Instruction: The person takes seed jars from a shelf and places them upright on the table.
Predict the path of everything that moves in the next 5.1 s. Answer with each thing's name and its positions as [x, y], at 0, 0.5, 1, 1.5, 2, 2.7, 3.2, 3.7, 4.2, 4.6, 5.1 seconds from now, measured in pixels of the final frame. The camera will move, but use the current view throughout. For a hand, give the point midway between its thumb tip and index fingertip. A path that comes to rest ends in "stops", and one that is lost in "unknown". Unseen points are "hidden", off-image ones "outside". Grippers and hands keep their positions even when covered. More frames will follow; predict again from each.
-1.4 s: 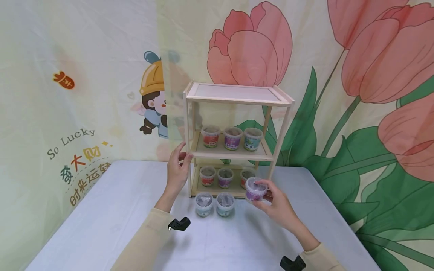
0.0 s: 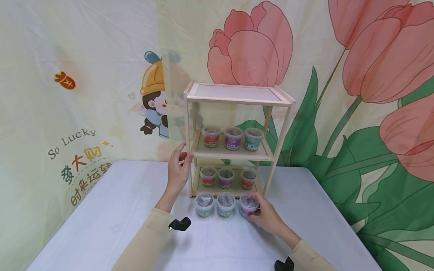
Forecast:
right hand: [246, 209] [249, 205] [242, 180] [228, 163] [221, 151] [212, 141] [205, 138] [204, 137] [201, 139] [201, 140] [206, 146]

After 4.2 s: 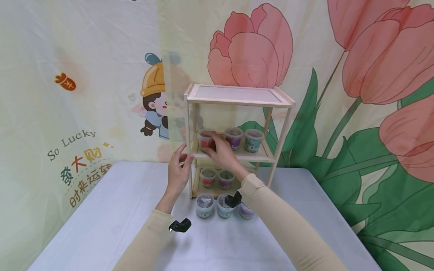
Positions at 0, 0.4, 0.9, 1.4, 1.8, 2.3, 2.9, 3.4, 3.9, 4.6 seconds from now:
red-label seed jar: [207, 140] [207, 141] [211, 145] [225, 152] [241, 162] [262, 179] [273, 195] [271, 203] [270, 206] [269, 208]
right hand: [201, 140] [202, 141] [207, 147] [220, 155] [236, 166] [258, 184] [268, 199] [267, 207] [266, 209] [272, 203]

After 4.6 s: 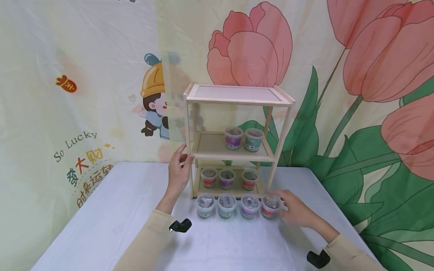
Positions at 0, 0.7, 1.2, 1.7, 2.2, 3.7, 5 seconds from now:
purple-label seed jar: [233, 139] [233, 139] [233, 139] [233, 138] [228, 139] [225, 162] [220, 217]
right hand: [272, 203] [248, 159] [235, 146] [228, 139] [223, 138] [220, 166] [215, 221]

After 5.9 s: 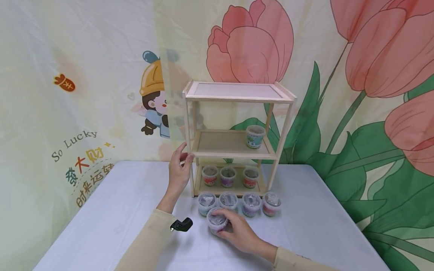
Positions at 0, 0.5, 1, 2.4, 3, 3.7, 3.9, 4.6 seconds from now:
teal-label seed jar: [255, 136] [255, 136] [255, 136] [255, 137] [254, 137] [251, 140] [250, 143] [249, 163]
right hand: [213, 224] [218, 227] [239, 206] [252, 136] [251, 136] [247, 140] [245, 143] [243, 165]

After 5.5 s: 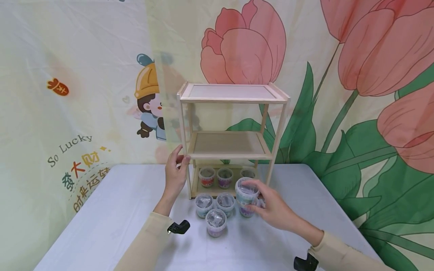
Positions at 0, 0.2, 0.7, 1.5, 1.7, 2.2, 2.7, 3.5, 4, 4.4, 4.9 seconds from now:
teal-label seed jar: [247, 192] [246, 199] [244, 211] [238, 222] stops
right hand: [243, 197] [242, 203] [240, 216] [235, 227] [234, 228] [238, 228] [249, 213] [217, 182] [208, 177] [204, 177] [202, 181]

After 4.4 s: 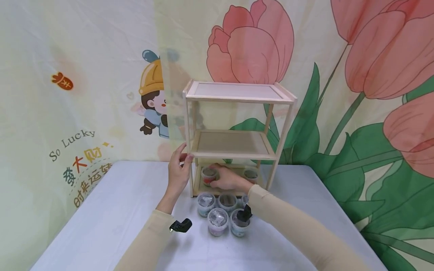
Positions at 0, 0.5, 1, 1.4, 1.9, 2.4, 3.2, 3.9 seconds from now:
red-label seed jar: [210, 176] [207, 177] [205, 178] [205, 178] [205, 178] [206, 179] [233, 178] [257, 192]
right hand: [207, 176] [205, 179] [202, 180] [200, 180] [201, 179] [203, 178] [232, 179] [257, 195]

